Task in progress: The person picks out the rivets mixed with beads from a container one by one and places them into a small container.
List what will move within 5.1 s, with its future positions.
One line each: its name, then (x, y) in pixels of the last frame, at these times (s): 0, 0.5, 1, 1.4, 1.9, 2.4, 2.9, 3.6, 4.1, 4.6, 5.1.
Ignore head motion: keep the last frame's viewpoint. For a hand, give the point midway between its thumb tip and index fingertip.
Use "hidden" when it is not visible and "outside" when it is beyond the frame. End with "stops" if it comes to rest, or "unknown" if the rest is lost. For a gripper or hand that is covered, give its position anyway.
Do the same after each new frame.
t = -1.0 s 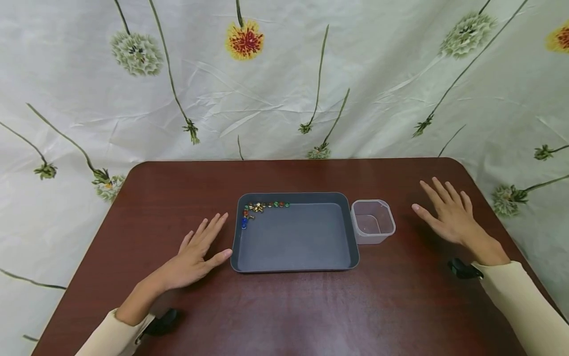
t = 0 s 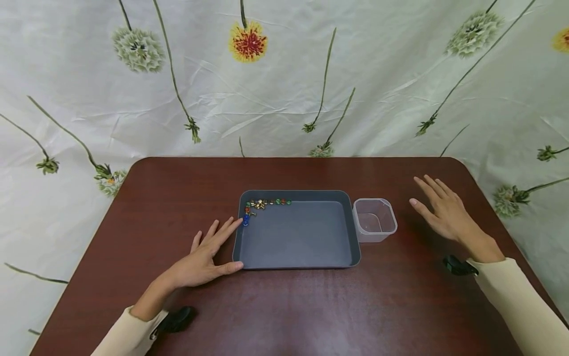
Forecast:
right hand: (401, 188) (395, 186) (385, 181) (378, 177) (364, 176) (352, 179) (335, 182) (319, 187) (303, 191) (287, 200) (269, 206)

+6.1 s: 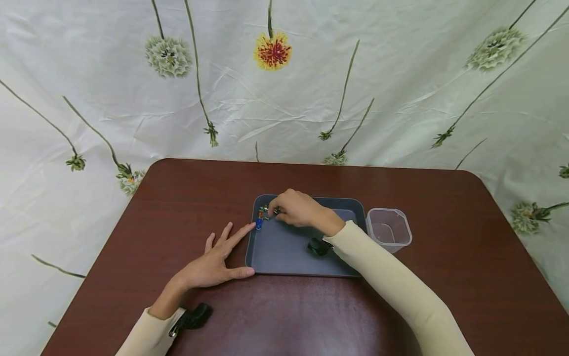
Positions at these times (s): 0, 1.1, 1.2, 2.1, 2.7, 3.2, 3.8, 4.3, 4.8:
small gold rivet: (267, 219) (266, 221) (266, 221) (270, 216) (292, 203) (329, 198) (357, 201) (382, 201) (386, 209)
right hand: (261, 217) (255, 223) (255, 223) (262, 217) (284, 206) (319, 203) (348, 208) (371, 206) (377, 213)

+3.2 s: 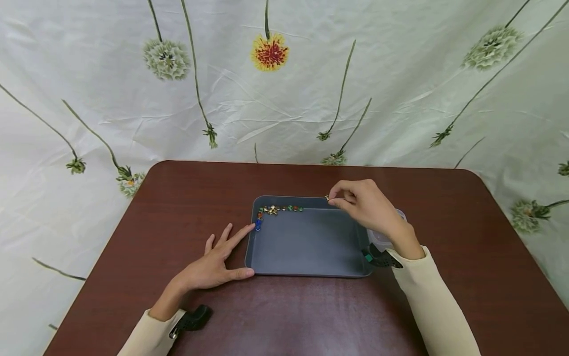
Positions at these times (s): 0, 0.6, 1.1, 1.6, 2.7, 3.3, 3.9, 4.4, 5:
small gold rivet: (327, 198) (356, 200) (381, 201) (385, 208) hidden hidden hidden hidden hidden
right hand: (317, 203) (347, 207) (370, 206) (376, 212) (365, 214) (341, 221) (328, 220) (306, 216) (281, 213)

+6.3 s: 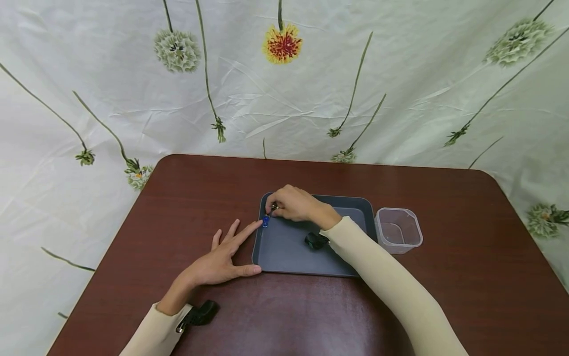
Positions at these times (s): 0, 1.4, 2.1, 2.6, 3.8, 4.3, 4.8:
small gold rivet: hidden (268, 218) (273, 212) (290, 206) (327, 208) (353, 213) (380, 223)
right hand: (258, 214) (259, 219) (265, 214) (281, 207) (317, 212) (343, 218) (373, 229)

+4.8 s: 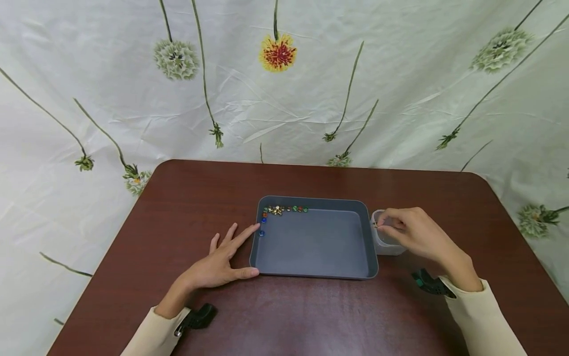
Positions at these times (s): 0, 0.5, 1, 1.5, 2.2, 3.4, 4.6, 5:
right hand: (368, 230) (373, 230) (377, 230) (376, 229) (363, 229) (324, 229) (287, 214) (277, 211)

